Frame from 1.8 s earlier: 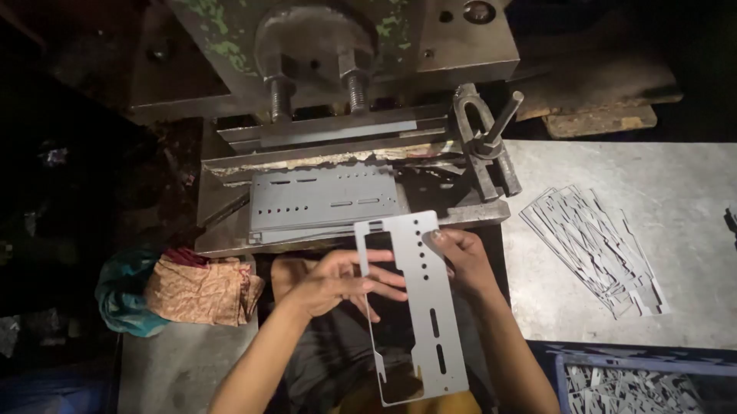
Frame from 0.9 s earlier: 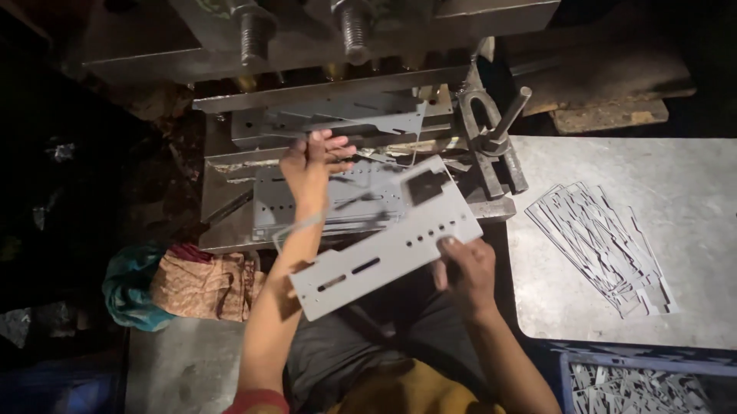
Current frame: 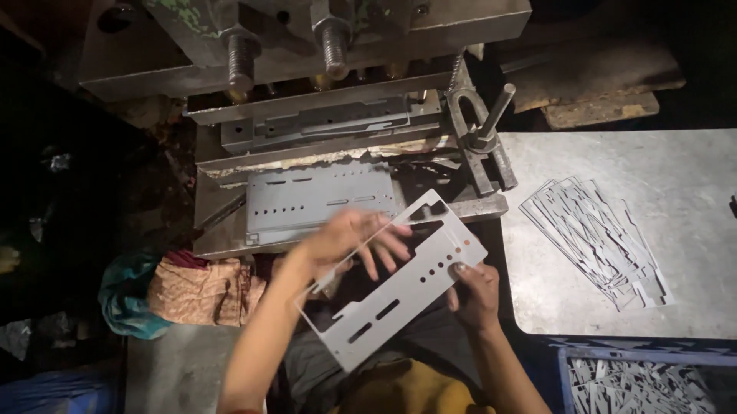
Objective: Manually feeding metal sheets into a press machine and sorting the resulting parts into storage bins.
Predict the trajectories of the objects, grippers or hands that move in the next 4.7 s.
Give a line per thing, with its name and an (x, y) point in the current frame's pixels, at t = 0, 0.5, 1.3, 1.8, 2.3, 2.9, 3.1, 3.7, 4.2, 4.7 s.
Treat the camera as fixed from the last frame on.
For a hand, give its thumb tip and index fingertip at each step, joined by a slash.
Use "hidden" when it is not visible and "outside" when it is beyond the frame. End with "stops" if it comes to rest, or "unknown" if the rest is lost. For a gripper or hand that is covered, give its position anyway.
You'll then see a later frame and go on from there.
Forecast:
gray perforated metal sheet: (334, 120) (334, 120) (389, 232) (618, 236) (583, 241) hidden hidden hidden hidden hidden
gray perforated metal sheet: (391, 279) (402, 302) (334, 120) (340, 125) (340, 125) (338, 124) (436, 180) (702, 245) hidden hidden
gray perforated metal sheet: (320, 195) (320, 195) (320, 195) (320, 195) (323, 197) (309, 248) (308, 162) (348, 119) stops
gray perforated metal sheet: hidden hidden hidden hidden hidden hidden hidden (334, 195) (334, 195) (295, 251)
left hand: (382, 216)/(405, 222) (361, 280)/(387, 250) (313, 133)/(327, 134) (334, 226)/(346, 192) (326, 227)/(338, 198) (281, 256)/(280, 245) (290, 194)/(284, 185) (362, 166)/(364, 153) (335, 199)/(342, 178) (281, 276)/(287, 267)
right hand: (463, 267)/(448, 273) (434, 239)/(427, 256) (463, 239)/(462, 257) (641, 298)/(620, 293) (461, 272)/(463, 253) (398, 128)/(384, 134) (504, 223)/(484, 226) (716, 312)/(677, 295) (480, 231)/(464, 229) (422, 205)/(415, 200)

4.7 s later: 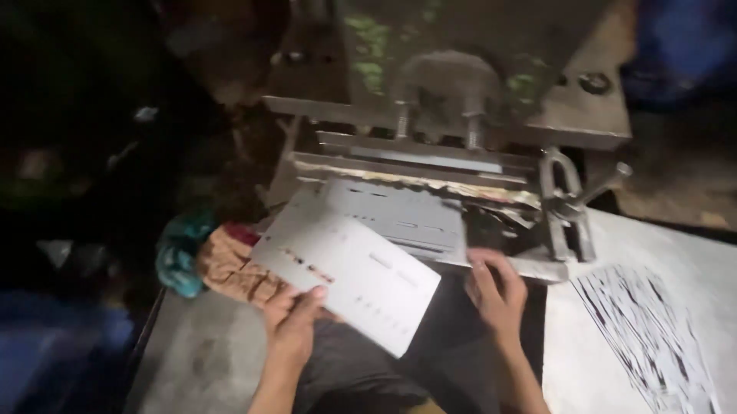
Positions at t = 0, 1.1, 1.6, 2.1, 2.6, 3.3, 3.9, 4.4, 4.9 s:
gray perforated metal sheet: (426, 160) (471, 330) (425, 317) (385, 174) (421, 151) (421, 151) (421, 151) (434, 285) (641, 332)
gray perforated metal sheet: (346, 270) (420, 155) (420, 155) (432, 212) (443, 317) (443, 329) (415, 309) (408, 159) (408, 159)
left hand: (325, 289)/(332, 282) (449, 286)/(478, 286) (378, 300)/(403, 275) (345, 201)/(354, 180) (422, 200)/(432, 202) (395, 160)/(403, 162) (385, 297)/(409, 280) (379, 170)/(391, 161) (393, 248)/(406, 205)
right hand: (475, 261)/(468, 253) (534, 314)/(509, 303) (460, 236)/(448, 234) (488, 222)/(479, 251) (514, 331)/(498, 323) (510, 343)/(495, 339) (451, 241)/(442, 247) (495, 311)/(505, 304) outside/(647, 396)

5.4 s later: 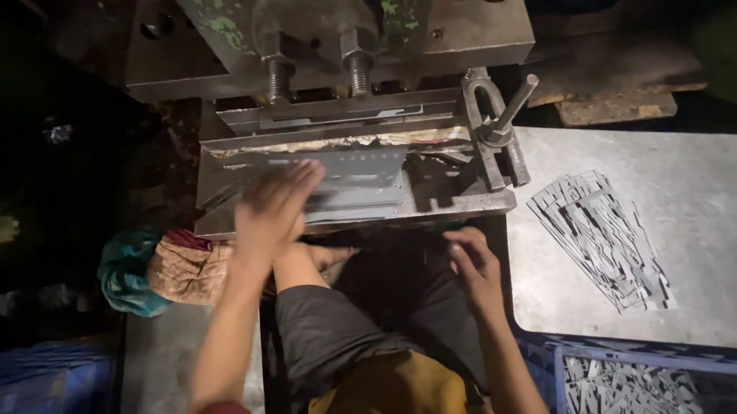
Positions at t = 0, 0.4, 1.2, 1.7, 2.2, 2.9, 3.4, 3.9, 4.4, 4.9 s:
gray perforated metal sheet: (342, 116) (350, 110) (599, 237) (599, 237) hidden hidden hidden hidden hidden hidden
gray perforated metal sheet: (328, 178) (300, 213) (353, 104) (353, 104) (366, 192) (451, 291) (329, 252) (335, 112) (347, 116) (349, 117)
gray perforated metal sheet: hidden hidden (344, 178) (285, 194) (315, 128) (342, 113) (342, 113) (389, 239) (426, 260) (308, 208)
left hand: (296, 198)/(311, 169) (277, 229)/(277, 216) (353, 203)/(367, 174) (277, 225)/(274, 220) (296, 170)/(298, 172) (404, 265)/(432, 248) (301, 274)/(312, 244) (316, 126)/(333, 128) (389, 241)/(419, 233) (279, 234)/(274, 205)
right hand: (458, 244)/(452, 234) (418, 115)/(400, 127) (552, 288)/(551, 274) (424, 209)/(416, 197) (447, 201)/(435, 228) (484, 236)/(470, 244) (396, 150)/(386, 134) (456, 240)/(447, 260) (475, 239)/(466, 248) (394, 121)/(381, 128)

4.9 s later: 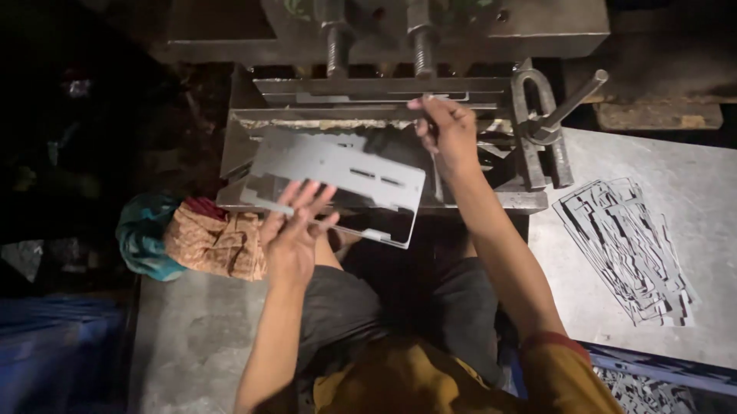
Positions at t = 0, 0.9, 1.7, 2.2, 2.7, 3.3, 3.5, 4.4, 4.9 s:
gray perforated metal sheet: (386, 99) (637, 256) hidden hidden hidden hidden hidden hidden hidden
gray perforated metal sheet: (334, 187) (388, 103) (463, 213) (650, 232) (622, 227) (622, 227) hidden hidden hidden
gray perforated metal sheet: (357, 176) (361, 192) (397, 96) (385, 86) (386, 87) (386, 87) (386, 87) (396, 129) (446, 264)
gray perforated metal sheet: hidden hidden (363, 164) (363, 164) (363, 164) (363, 164) (364, 161) (346, 102) (393, 90)
left hand: (304, 211)/(300, 182) (361, 226)/(369, 186) (352, 111)/(365, 110) (357, 95)/(372, 107) (395, 220)/(397, 165) (369, 190)/(374, 151) (367, 180)/(377, 148) (326, 152)/(331, 142) (435, 201)/(457, 209)
right hand: (430, 106)/(416, 113) (544, 283)/(542, 275) (544, 249)/(536, 262) (699, 325)/(666, 328) (648, 281)/(621, 271) (531, 258)/(521, 251) (528, 259)/(517, 252) (467, 150)/(455, 181) (518, 240)/(500, 249)

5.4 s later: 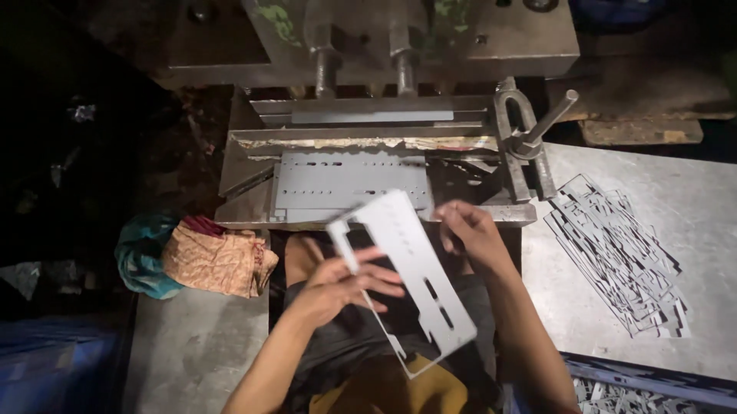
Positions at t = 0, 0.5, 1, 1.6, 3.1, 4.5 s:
gray perforated metal sheet: (402, 283) (304, 180) (313, 179) (363, 103) (364, 109) (364, 109)
gray perforated metal sheet: (372, 116) (366, 107) (361, 118) (425, 283) (418, 290) (355, 115)
left hand: (368, 283)/(390, 256) (282, 212)/(274, 179) (288, 211)/(281, 180) (321, 124)/(339, 120) (383, 291)/(408, 268) (355, 222)/(357, 181)
right hand: (447, 209)/(437, 216) (420, 116)/(403, 123) (423, 127)/(407, 139) (497, 286)/(487, 302) (447, 225)/(452, 239) (614, 316)/(600, 305)

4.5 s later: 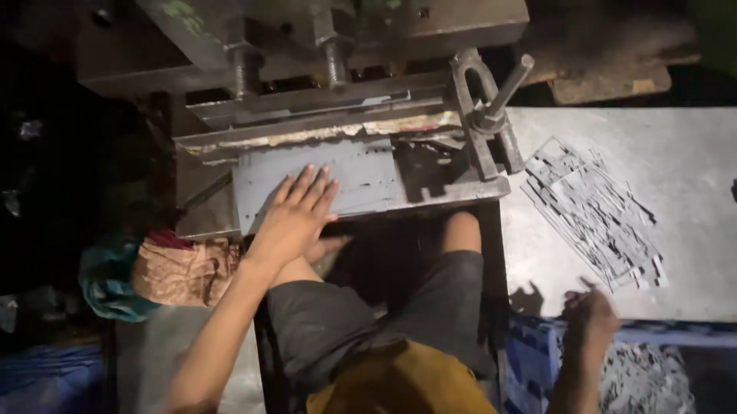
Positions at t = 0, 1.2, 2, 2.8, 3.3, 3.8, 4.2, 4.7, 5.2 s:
gray perforated metal sheet: (322, 107) (454, 258) (573, 294) hidden hidden hidden hidden hidden hidden
gray perforated metal sheet: (317, 186) (318, 108) (333, 100) (333, 100) (333, 100) (352, 247) (405, 263) (376, 259) (269, 217)
gray perforated metal sheet: hidden (333, 179) (333, 179) (303, 185) (205, 211) (319, 97) (327, 98) (327, 98) (332, 106)
left hand: (334, 219)/(332, 177) (309, 124)/(321, 127) (354, 187)/(347, 160) (277, 213)/(286, 194) (227, 247)/(229, 239) (316, 106)/(341, 117) (385, 215)/(412, 210) (333, 256)/(349, 221) (243, 249)/(230, 214)
right hand: (602, 290)/(589, 279) (548, 286)/(519, 290) (673, 297)/(629, 294) (435, 229)/(428, 225) (405, 164)/(394, 163) (435, 240)/(426, 234) (478, 247)/(465, 254) (452, 202)/(440, 205) (377, 108)/(367, 125)

